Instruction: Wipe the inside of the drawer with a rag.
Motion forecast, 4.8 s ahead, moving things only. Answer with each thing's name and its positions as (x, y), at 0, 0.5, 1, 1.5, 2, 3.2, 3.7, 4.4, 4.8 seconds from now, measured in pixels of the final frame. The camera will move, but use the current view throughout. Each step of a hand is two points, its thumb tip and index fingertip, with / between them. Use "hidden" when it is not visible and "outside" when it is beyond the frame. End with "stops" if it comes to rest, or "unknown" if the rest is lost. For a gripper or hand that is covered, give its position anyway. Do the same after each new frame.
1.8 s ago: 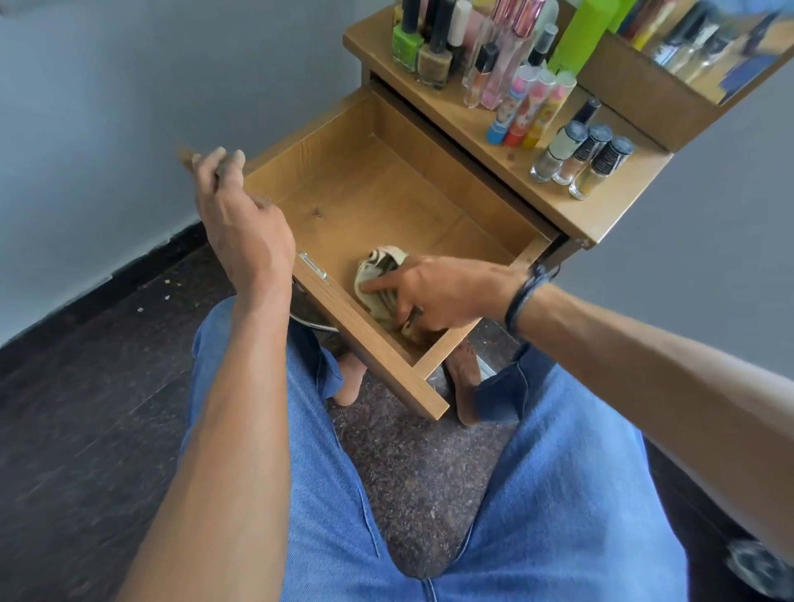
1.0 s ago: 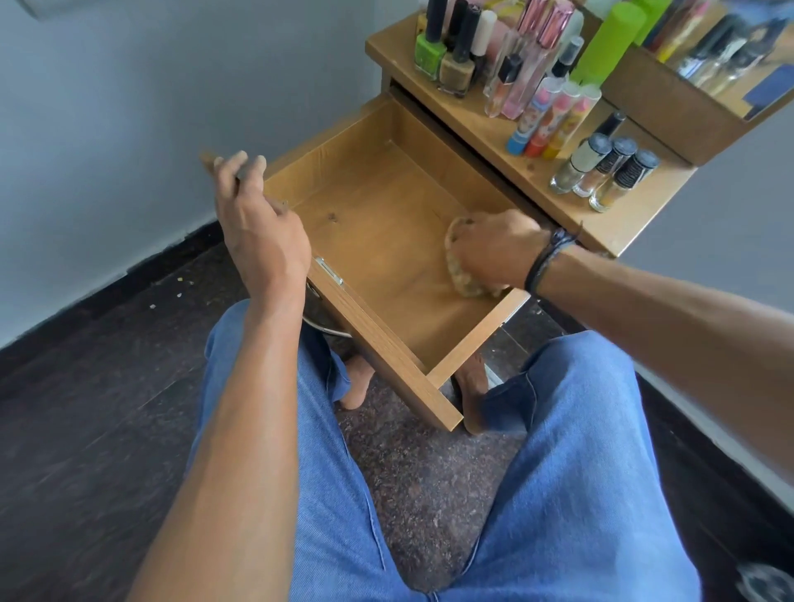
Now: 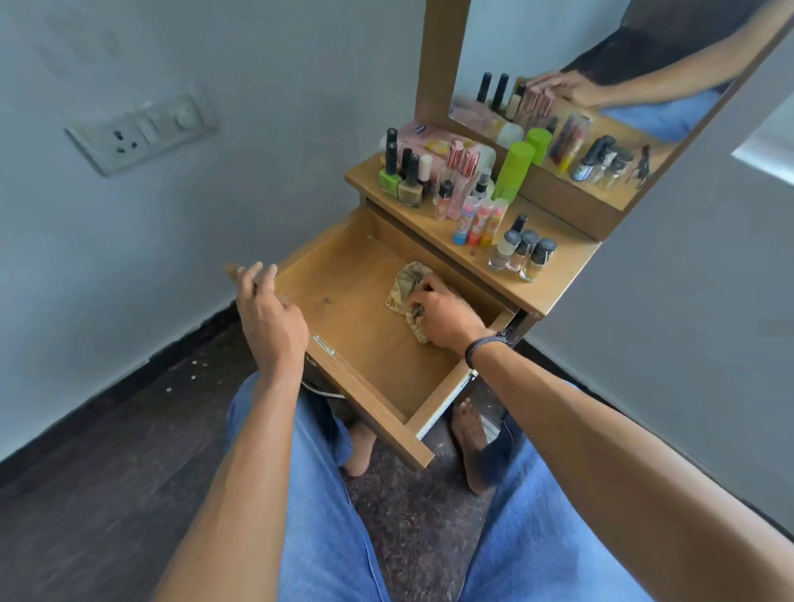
green checked rag: (409, 295) (399, 339) (510, 327) (484, 342) (483, 334) (564, 316) (577, 346) (564, 341) (612, 276)
left hand: (268, 302)/(270, 272) (281, 297)/(281, 270) (482, 295)/(481, 306) (455, 326)/(441, 278) (466, 335)/(454, 286) (541, 280)/(544, 294) (570, 341)/(552, 318) (552, 293)/(534, 277) (611, 256)/(601, 234)
right hand: (427, 318)/(411, 309) (414, 340)/(404, 324) (597, 280)/(493, 289) (509, 353)/(500, 330) (511, 310)/(514, 286) (584, 327)/(604, 303) (583, 285)/(586, 268) (555, 339)/(553, 281) (621, 261)/(639, 220)

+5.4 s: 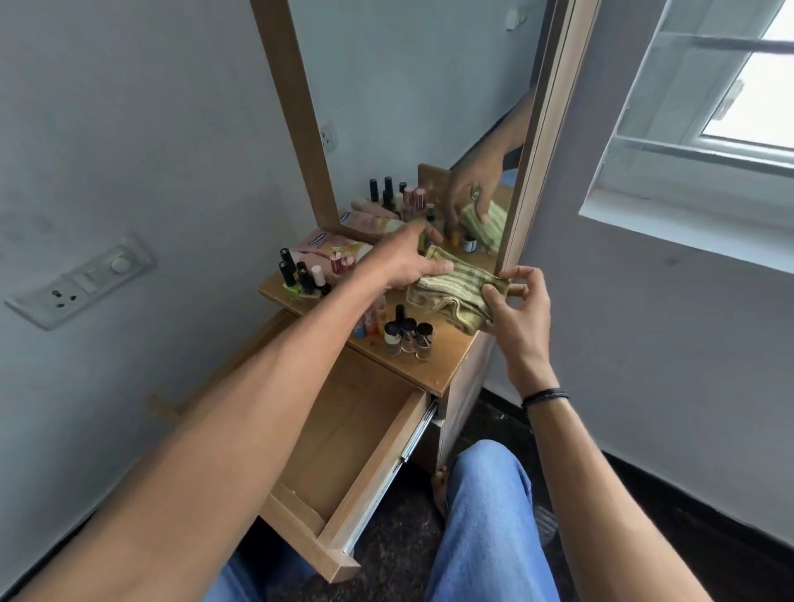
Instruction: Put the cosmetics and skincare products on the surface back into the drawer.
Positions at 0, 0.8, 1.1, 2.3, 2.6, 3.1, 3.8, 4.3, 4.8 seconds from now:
green checked rag: (457, 292) (449, 309) (446, 309) stops
three dark-capped nail polish bottles: (408, 338) (408, 338) (408, 338) (407, 342) (393, 355) (268, 403) (227, 420) (222, 426) (214, 424)
left hand: (455, 267)/(439, 245) (425, 304)/(428, 297) (416, 311)/(424, 296) (401, 350)/(387, 325) (385, 363)/(377, 338) (259, 413)/(266, 387) (210, 414)/(233, 400) (220, 427)/(238, 399) (218, 423)/(231, 404)
right hand: (487, 285)/(500, 276) (450, 325)/(464, 313) (462, 321)/(459, 315) (407, 343)/(414, 325) (393, 355)/(399, 339) (274, 409)/(281, 394) (237, 426)/(242, 409) (255, 437)/(243, 411) (253, 434)/(238, 419)

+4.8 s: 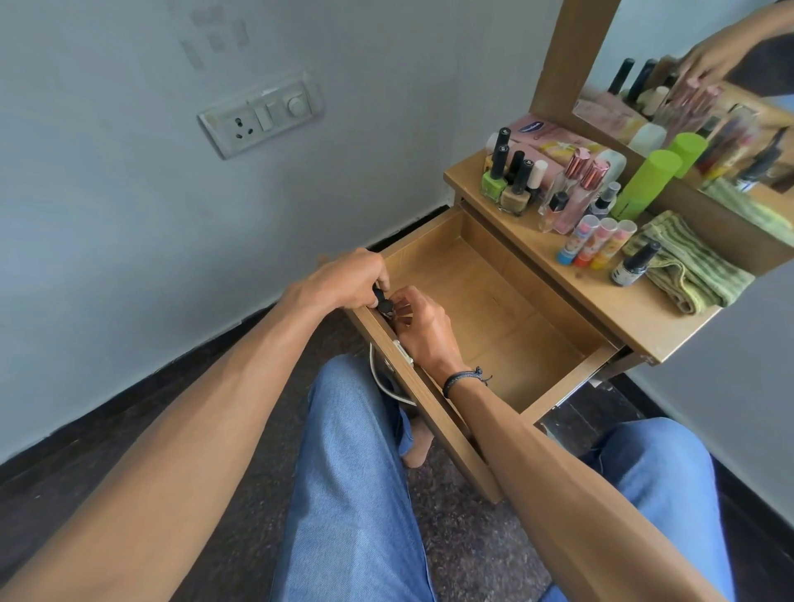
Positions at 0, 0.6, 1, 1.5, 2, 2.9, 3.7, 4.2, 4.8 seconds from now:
three colorful lip balm tubes: (595, 242) (595, 242) (595, 242) (597, 244) (559, 255) (424, 345) (427, 345) (420, 353) (418, 345)
left hand: (377, 304)/(390, 289) (364, 264)/(389, 262) (533, 264)/(539, 223) (594, 248)/(586, 222) (551, 258)/(547, 235) (410, 336)/(426, 330) (421, 349)/(424, 343) (405, 339)/(420, 353) (391, 316)/(422, 324)
right hand: (405, 325)/(394, 305) (443, 318)/(442, 300) (639, 242)/(640, 226) (627, 249)/(612, 218) (566, 255)/(559, 229) (427, 345)/(432, 340) (426, 355)/(435, 341) (431, 365)/(429, 350) (430, 361)/(433, 351)

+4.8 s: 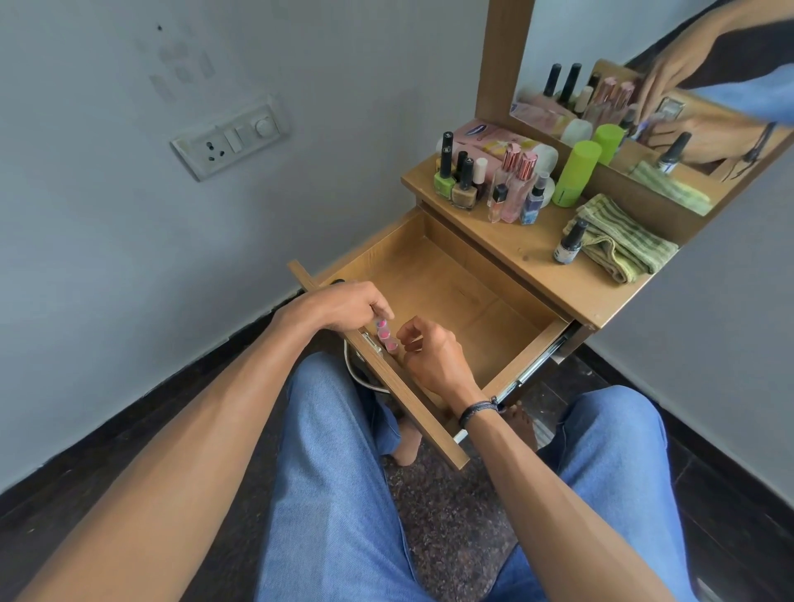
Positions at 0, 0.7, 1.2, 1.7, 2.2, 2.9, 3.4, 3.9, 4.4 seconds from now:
left hand: (360, 310)/(390, 317) (373, 322)/(394, 320) (368, 323)/(391, 326) (357, 308)/(387, 304) (437, 240)/(447, 219) (517, 192)/(505, 165) (515, 203)/(507, 169) (518, 197)/(503, 170) (505, 204)/(493, 168)
right hand: (399, 349)/(402, 341) (404, 357)/(385, 338) (413, 357)/(384, 339) (415, 363)/(392, 332) (519, 235)/(515, 212) (528, 177)/(527, 147) (542, 180)/(539, 156) (539, 181)/(536, 154) (534, 196)/(556, 157)

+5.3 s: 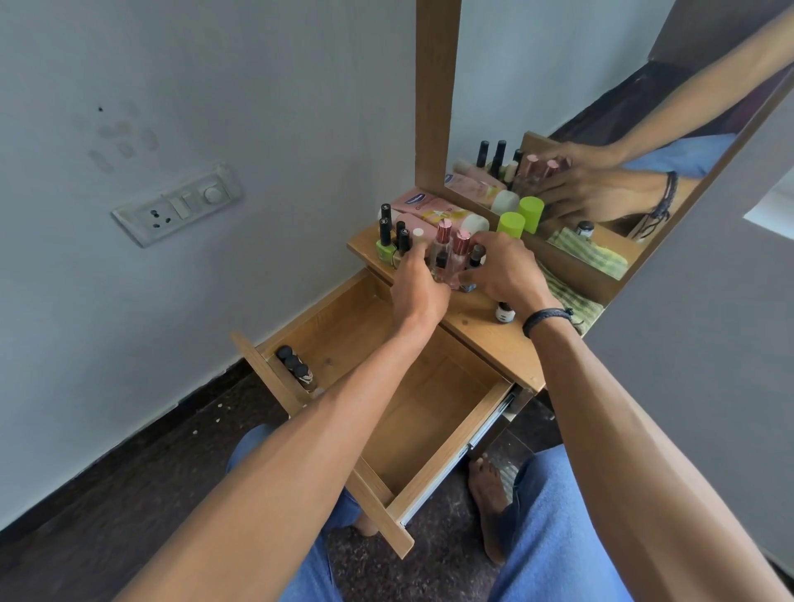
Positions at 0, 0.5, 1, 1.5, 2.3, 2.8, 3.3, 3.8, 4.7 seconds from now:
clear perfume vial and small nail polish: (440, 253) (442, 252) (441, 250) (439, 256) (390, 385) (395, 405) (398, 434) (398, 438) (394, 444)
pink perfume vial and blue spray bottle: (464, 262) (471, 258) (482, 244) (486, 236) (429, 384) (422, 407) (422, 414) (419, 418) (414, 427)
left hand: (445, 278)/(431, 242) (447, 268)/(432, 238) (449, 260)/(441, 250) (447, 265)/(443, 260) (396, 403)/(392, 392) (376, 411)/(392, 399) (393, 440)/(394, 423) (380, 443)/(390, 423) (392, 475)/(377, 441)
right hand: (456, 279)/(469, 262) (473, 272)/(479, 255) (484, 260)/(486, 242) (483, 251)/(492, 234) (427, 393)/(430, 377) (421, 426)/(422, 391) (425, 429)/(419, 400) (421, 435)/(416, 411) (420, 451)/(396, 425)

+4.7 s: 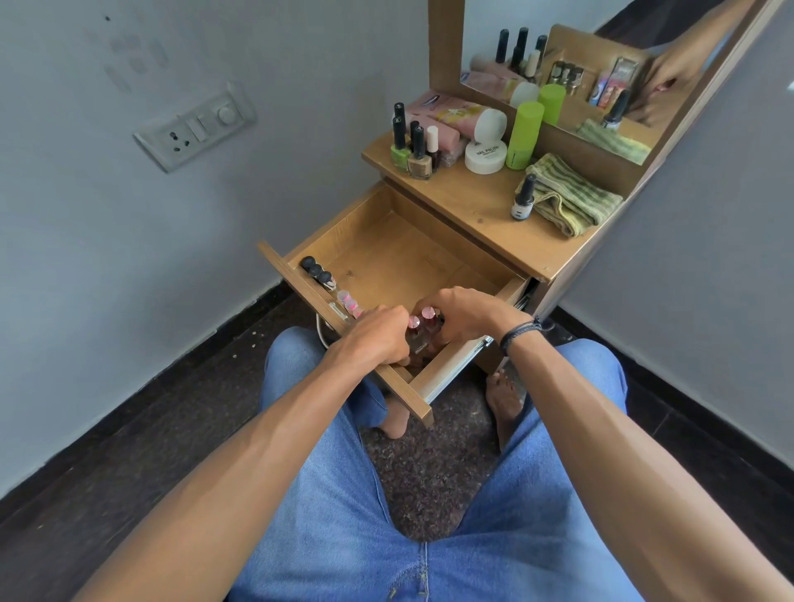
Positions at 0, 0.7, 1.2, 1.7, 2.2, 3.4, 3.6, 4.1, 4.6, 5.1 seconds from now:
clear perfume vial and small nail polish: (413, 335) (422, 338) (424, 341) (421, 344) (418, 348) (417, 355) stops
pink perfume vial and blue spray bottle: (432, 324) (437, 321) (439, 321) (439, 320) (439, 321) (437, 338) (437, 338) (436, 338) (431, 343) (432, 343)
left hand: (412, 361)/(398, 335) (411, 344)/(408, 335) (400, 345)/(401, 339) (400, 354)/(397, 352) (389, 370)/(408, 362) (401, 362)/(410, 358) (396, 360)/(407, 360) (403, 352)/(411, 346) (397, 343)/(411, 333) (405, 347)/(412, 338)
right hand: (438, 342)/(415, 322) (447, 339)/(421, 319) (455, 337)/(431, 302) (456, 340)/(432, 303) (454, 342)/(434, 303) (436, 366)/(424, 337) (435, 368)/(423, 337) (435, 368)/(423, 334) (427, 372)/(416, 343) (443, 366)/(430, 323)

